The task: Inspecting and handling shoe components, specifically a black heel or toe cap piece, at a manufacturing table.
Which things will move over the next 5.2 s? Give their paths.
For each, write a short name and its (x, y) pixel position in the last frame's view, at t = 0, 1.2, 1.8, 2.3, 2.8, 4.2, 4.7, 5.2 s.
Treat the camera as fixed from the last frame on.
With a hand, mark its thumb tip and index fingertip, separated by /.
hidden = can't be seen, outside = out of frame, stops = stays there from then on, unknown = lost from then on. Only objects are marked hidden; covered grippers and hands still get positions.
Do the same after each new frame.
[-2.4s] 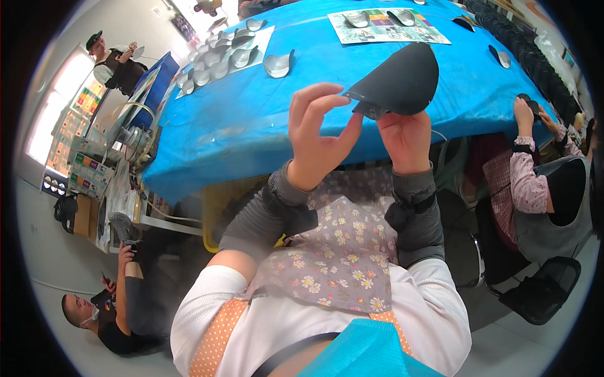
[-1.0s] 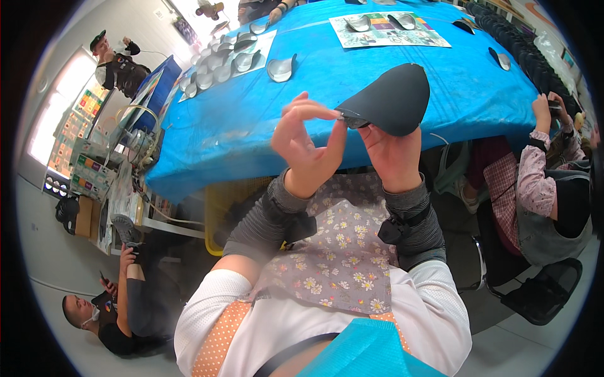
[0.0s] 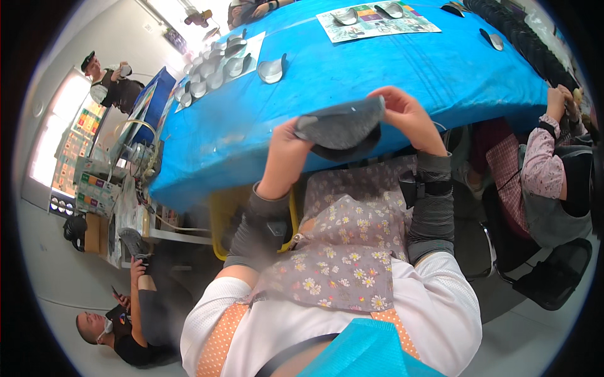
black shoe heel piece: (342, 128) (352, 167) (355, 170) (355, 179) (350, 163) (329, 172) (333, 174) (334, 179)
left hand: (318, 126)/(324, 117) (311, 151)/(313, 140) (327, 149)/(327, 138) (326, 156)/(332, 146) (326, 148)/(330, 136) (295, 150)/(300, 139) (302, 150)/(303, 138) (316, 152)/(317, 143)
right hand: (377, 106)/(372, 100) (377, 134)/(373, 129) (373, 141)/(361, 131) (364, 147)/(356, 138) (374, 112)/(361, 100) (354, 138)/(351, 136) (348, 140)/(340, 133) (338, 146)/(332, 141)

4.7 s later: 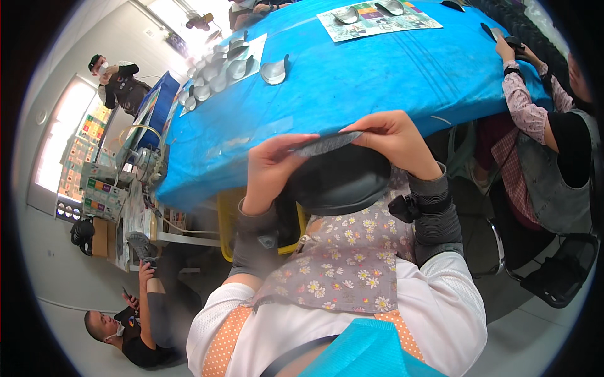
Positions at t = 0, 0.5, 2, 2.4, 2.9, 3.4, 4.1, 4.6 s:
black shoe heel piece: (338, 174) (339, 179) (340, 168) (347, 168) (341, 164) (341, 168) (334, 132) (309, 100)
left hand: (307, 152)/(307, 140) (320, 153)/(321, 144) (307, 142)/(307, 137) (337, 160)/(316, 132) (325, 151)/(306, 115) (282, 133)/(302, 134) (310, 131)/(323, 160) (299, 123)/(321, 152)
right hand: (352, 139)/(344, 133) (342, 146)/(336, 141) (362, 145)/(389, 151) (367, 145)/(392, 148) (360, 146)/(377, 145) (368, 155)/(383, 150) (358, 138)/(375, 134) (341, 132)/(350, 143)

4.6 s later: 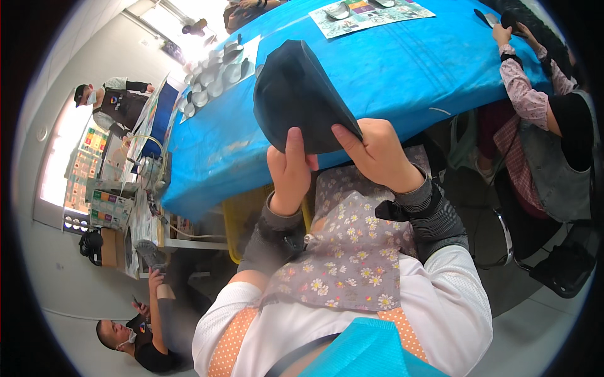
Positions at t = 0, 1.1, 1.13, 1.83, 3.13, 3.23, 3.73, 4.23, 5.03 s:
black shoe heel piece: (300, 101) (319, 96) (317, 97) (331, 132) (335, 158) (342, 171) (336, 179) (329, 175) (341, 194)
left hand: (291, 125)/(317, 153) (316, 135)/(317, 141) (315, 135)/(317, 141) (324, 166)/(314, 181) (303, 153)/(312, 154) (318, 166)/(316, 162) (301, 175)/(300, 177) (301, 163)/(288, 173) (291, 185)/(304, 190)
right hand: (335, 132)/(345, 142) (335, 121)/(337, 146) (337, 118)/(339, 143) (352, 106)/(344, 139) (357, 124)/(357, 125) (348, 147)/(355, 133) (360, 144)/(356, 141) (340, 157)/(347, 137) (357, 168)/(359, 165)

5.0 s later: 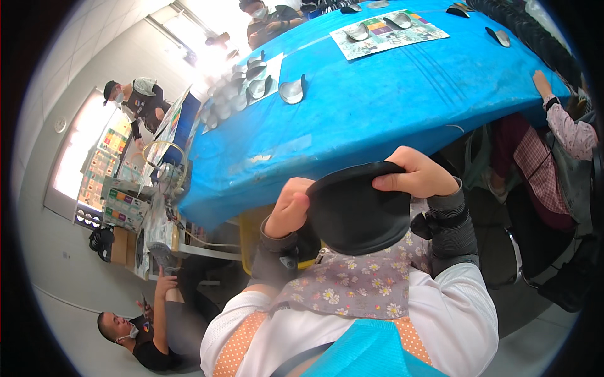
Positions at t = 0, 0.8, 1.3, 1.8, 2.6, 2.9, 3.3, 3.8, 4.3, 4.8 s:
black shoe heel piece: (359, 207) (346, 170) (329, 138) (327, 127) (341, 125) (356, 182) (344, 209) (347, 220) (346, 235) (346, 240)
left hand: (312, 196)/(324, 203) (314, 166)/(331, 194) (333, 156)/(349, 175) (341, 156)/(352, 159) (331, 155)/(335, 166) (338, 203)/(343, 197) (315, 225)/(327, 220) (315, 200)/(306, 219) (329, 211)/(314, 219) (335, 216)/(316, 222)
right hand: (374, 183)/(377, 181) (378, 169)/(380, 154) (363, 152)/(364, 147) (354, 141)/(355, 147) (351, 145)/(347, 157) (371, 140)/(363, 141) (351, 178)/(355, 178) (352, 189)/(367, 203) (341, 207)/(357, 217) (342, 215)/(344, 221)

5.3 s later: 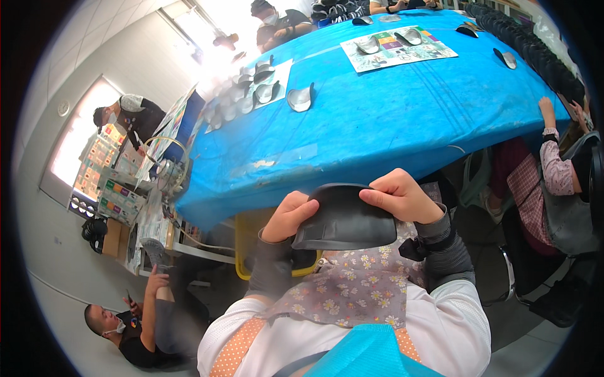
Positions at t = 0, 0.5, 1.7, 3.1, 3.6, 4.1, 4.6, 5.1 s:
black shoe heel piece: (344, 219) (347, 206) (344, 212) (360, 228) (361, 232) (356, 204) (316, 155) (333, 173)
left hand: (317, 200)/(309, 218) (305, 185)/(313, 203) (319, 186)/(322, 176) (324, 207)/(329, 208) (337, 222)/(338, 220) (327, 206)/(341, 207) (324, 176)/(334, 183) (319, 183)/(328, 194)
right hand: (361, 198)/(385, 204) (372, 177)/(384, 186) (362, 207)/(389, 204) (378, 207)/(396, 203) (377, 210)/(393, 207) (378, 196)/(395, 191) (352, 189)/(366, 193) (338, 215)/(354, 219)

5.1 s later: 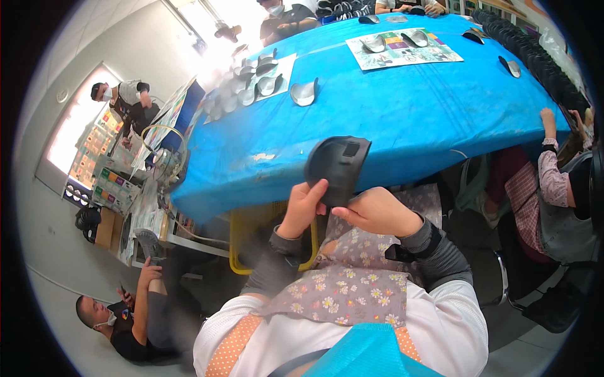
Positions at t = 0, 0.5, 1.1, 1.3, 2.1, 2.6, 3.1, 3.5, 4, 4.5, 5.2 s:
black shoe heel piece: (336, 170) (285, 220) (255, 250) (265, 241) (288, 239) hidden hidden hidden hidden hidden hidden
left hand: (321, 179)/(329, 190) (235, 235)/(244, 240) (247, 256)/(257, 263) (260, 248)/(269, 256) (294, 249)/(286, 249) (305, 252)/(303, 250) (266, 138)/(261, 132) (274, 133)/(268, 131) (272, 136)/(267, 135) (273, 139)/(268, 137) (278, 142)/(272, 138)
right hand: (340, 211)/(356, 216) (436, 200)/(440, 205) (485, 196)/(485, 199) (485, 194)/(484, 197) (483, 202)/(482, 205) (470, 203)/(471, 204) (449, 175)/(449, 170) (450, 371)/(398, 369) outside (382, 65)/(369, 68) (383, 59)/(382, 61)

